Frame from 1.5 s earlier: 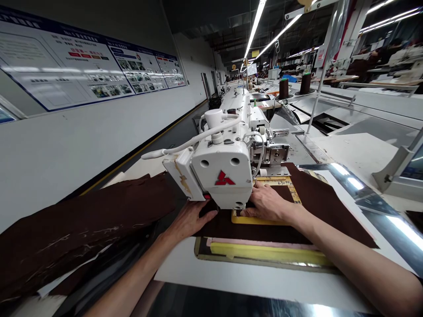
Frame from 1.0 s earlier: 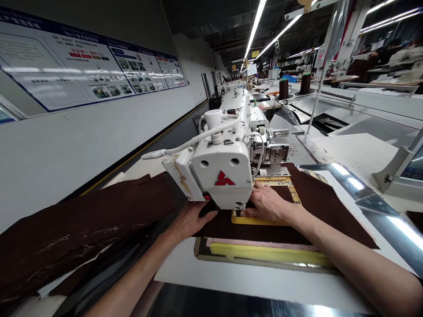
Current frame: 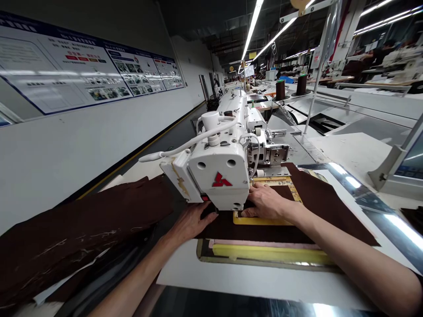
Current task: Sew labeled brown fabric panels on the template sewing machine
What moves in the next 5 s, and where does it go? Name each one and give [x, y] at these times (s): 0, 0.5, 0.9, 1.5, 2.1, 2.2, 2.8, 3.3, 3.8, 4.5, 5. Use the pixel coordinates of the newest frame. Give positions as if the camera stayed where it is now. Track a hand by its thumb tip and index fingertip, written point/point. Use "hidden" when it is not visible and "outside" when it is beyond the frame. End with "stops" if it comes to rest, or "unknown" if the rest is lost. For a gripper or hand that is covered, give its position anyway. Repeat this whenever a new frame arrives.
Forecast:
brown fabric panel: [284, 194] [285, 194] [285, 195] [282, 193] [282, 192] [279, 192] [282, 201] [285, 213] [290, 226] [291, 230] [287, 251]
left hand: [216, 214]/[216, 205] [216, 213]/[216, 206] [216, 213]/[216, 205] [214, 210]/[215, 207] [214, 210]/[215, 206] [213, 210]/[215, 205] [212, 219]/[214, 207] [209, 231]/[213, 216] [206, 245]/[211, 225] unknown
right hand: [241, 215]/[240, 200] [242, 214]/[240, 200] [243, 215]/[241, 200] [242, 212]/[240, 198] [241, 212]/[239, 198] [241, 212]/[238, 198] [243, 222]/[243, 208] [243, 237]/[241, 215] [245, 252]/[242, 227] [248, 255]/[243, 232] [275, 238]/[266, 215]

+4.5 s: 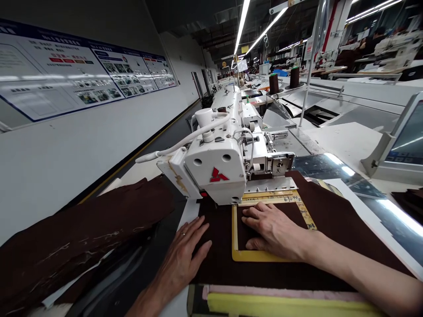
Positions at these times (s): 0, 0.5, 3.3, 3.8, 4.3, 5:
brown fabric panel: [290, 220] [286, 240] [245, 211] stops
white printed brand label: hidden [272, 230] [237, 206] stops
right hand: [248, 245]/[243, 224] [273, 227]/[264, 207] [387, 179]/[392, 171] [382, 175]/[387, 168] [390, 183]/[383, 180] [348, 219]/[338, 210]

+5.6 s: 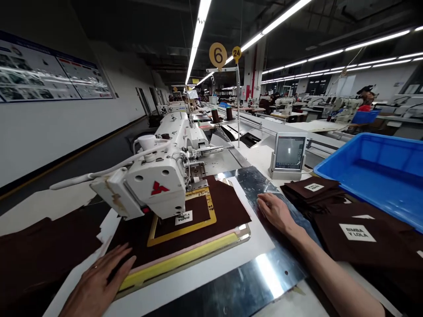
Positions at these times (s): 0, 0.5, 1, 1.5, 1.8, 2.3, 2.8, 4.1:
brown fabric panel: [188, 217] [188, 217] [188, 217] [188, 217] [188, 217] [188, 217] [188, 217] [210, 205]
left hand: [129, 263]/[133, 249] [132, 266]/[133, 252] [130, 266]/[133, 254] [130, 268]/[134, 254] [128, 268]/[131, 254] [148, 271]/[151, 253] [149, 272]/[152, 254] unknown
right hand: [260, 201]/[256, 199] [256, 209]/[255, 210] [254, 215]/[253, 214] [257, 218]/[254, 214] [256, 217]/[254, 215] [262, 205]/[261, 205] [258, 208]/[257, 208] [225, 198]/[224, 197]

